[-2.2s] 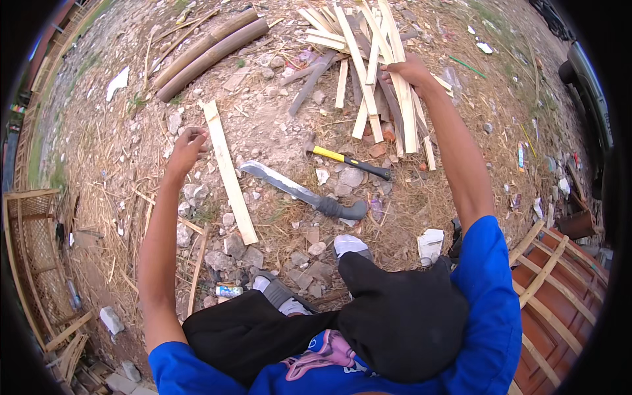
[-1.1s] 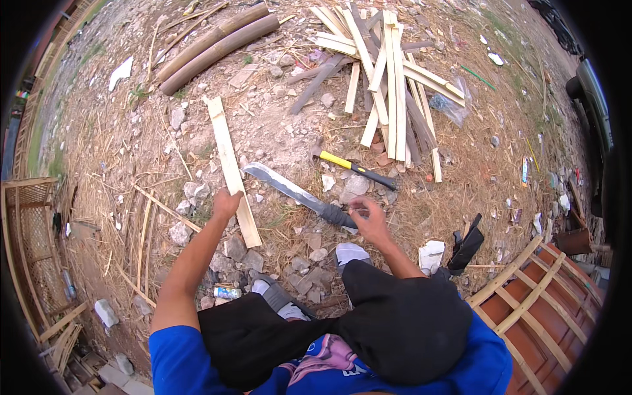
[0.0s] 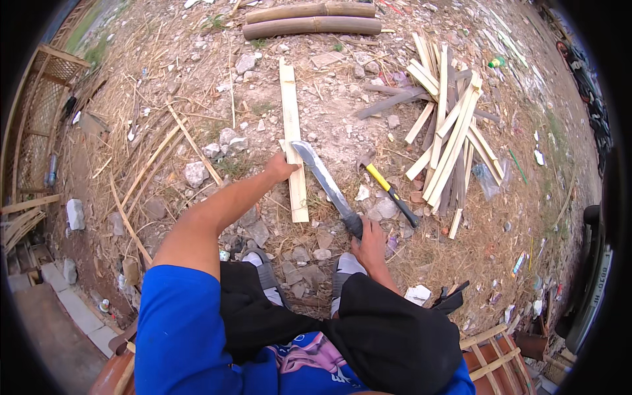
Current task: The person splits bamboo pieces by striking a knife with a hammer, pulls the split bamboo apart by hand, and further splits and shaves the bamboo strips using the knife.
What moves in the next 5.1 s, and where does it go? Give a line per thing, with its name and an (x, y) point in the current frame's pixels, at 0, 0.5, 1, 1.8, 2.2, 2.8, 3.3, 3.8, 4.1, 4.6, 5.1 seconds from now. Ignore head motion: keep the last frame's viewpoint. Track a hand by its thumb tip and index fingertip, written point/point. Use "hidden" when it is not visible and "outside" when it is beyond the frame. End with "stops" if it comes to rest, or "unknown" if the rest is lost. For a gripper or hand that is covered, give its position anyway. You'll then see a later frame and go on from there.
wide split bamboo piece: (292, 141) (268, 134) (264, 31) (273, 66) (289, 66) (351, 52) (352, 52) (350, 53) (353, 43) (355, 68) (385, 40)
machete with black wrapped handle: (334, 193) (341, 202) (344, 197) (342, 196) (349, 195) (427, 60) (408, 49) (397, 54) (403, 37) (402, 61) (487, 47)
left hand: (298, 168)/(288, 159) (271, 142)/(263, 141) (279, 72)/(250, 51) (281, 31)/(263, 26) (313, 21)/(304, 18) (390, 47)/(381, 46) (391, 49)/(382, 48) (388, 53)/(378, 52) (389, 38)/(383, 37) (375, 91)/(373, 77) (427, 41)/(416, 39)
right hand: (354, 240)/(363, 217) (352, 247)/(366, 225) (351, 243)/(365, 225) (350, 242)/(362, 224) (355, 238)/(362, 222) (401, 141)/(429, 102) (387, 119)/(414, 86) (373, 114)/(400, 83) (381, 105)/(406, 69) (386, 120)/(402, 94) (424, 83)/(443, 62)

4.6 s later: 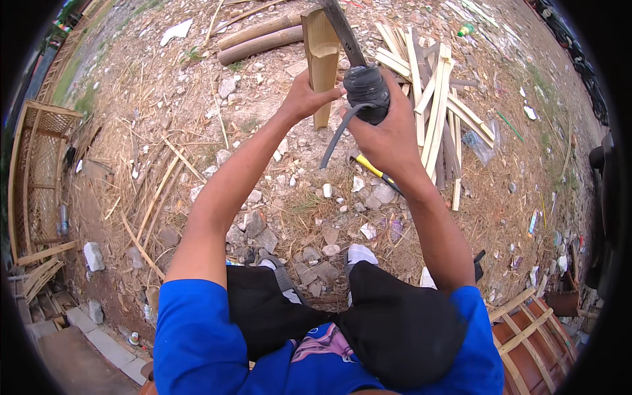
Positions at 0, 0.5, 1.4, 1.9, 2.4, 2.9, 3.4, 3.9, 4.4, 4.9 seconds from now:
wide split bamboo piece: (323, 71) (340, 38) (344, 40) (353, 42) (343, 81) (345, 71) (346, 72) (352, 73) (346, 62) (359, 81)
machete with black wrapped handle: (354, 53) (414, 14) (416, 37) (435, 27) (380, 72) (390, 61) (386, 63) (393, 72) (406, 62) (416, 75)
left hand: (344, 86)/(341, 75) (372, 29)/(364, 30) (354, 58)/(349, 59) (364, 57)/(358, 62) (365, 100)/(361, 89) (363, 84)/(356, 68) (368, 76)/(366, 68) (374, 79)/(370, 77) (371, 64)/(369, 64) (357, 105)/(346, 70)
right hand: (347, 108)/(357, 81) (360, 65)/(375, 42) (378, 100)/(399, 76) (394, 94)/(415, 64) (366, 130)/(378, 107) (377, 114)/(388, 88) (365, 125)/(382, 105) (378, 126)/(389, 105) (390, 142)/(403, 106) (388, 143)/(397, 121)

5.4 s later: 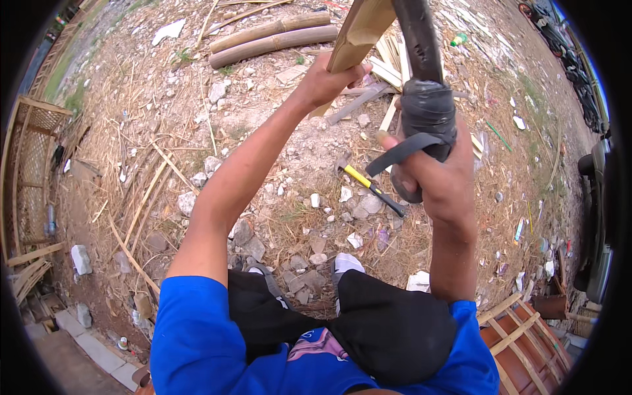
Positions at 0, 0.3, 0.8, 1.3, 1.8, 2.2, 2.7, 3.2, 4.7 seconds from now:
wide split bamboo piece: (346, 54) (342, 86) (331, 84) (327, 84) (345, 71) (349, 103) (347, 43) (328, 89) (318, 84)
machete with black wrapped handle: (425, 59) (401, 79) (381, 87) (376, 89) (428, 90) (403, 88) (498, 54) (379, 72) (347, 91)
left hand: (366, 70)/(360, 72) (341, 111)/(330, 79) (351, 97)/(346, 92) (347, 95)/(343, 91) (365, 80)/(360, 81) (340, 146)/(322, 94) (381, 59)/(376, 49) (339, 104)/(329, 72) (325, 99)/(337, 88)
right hand: (383, 139)/(398, 106) (378, 145)/(390, 128) (371, 155)/(375, 131) (361, 158)/(368, 137) (394, 169)/(407, 140) (387, 161)/(393, 140) (431, 141)/(439, 113) (367, 144)/(373, 123) (340, 149)/(340, 130)

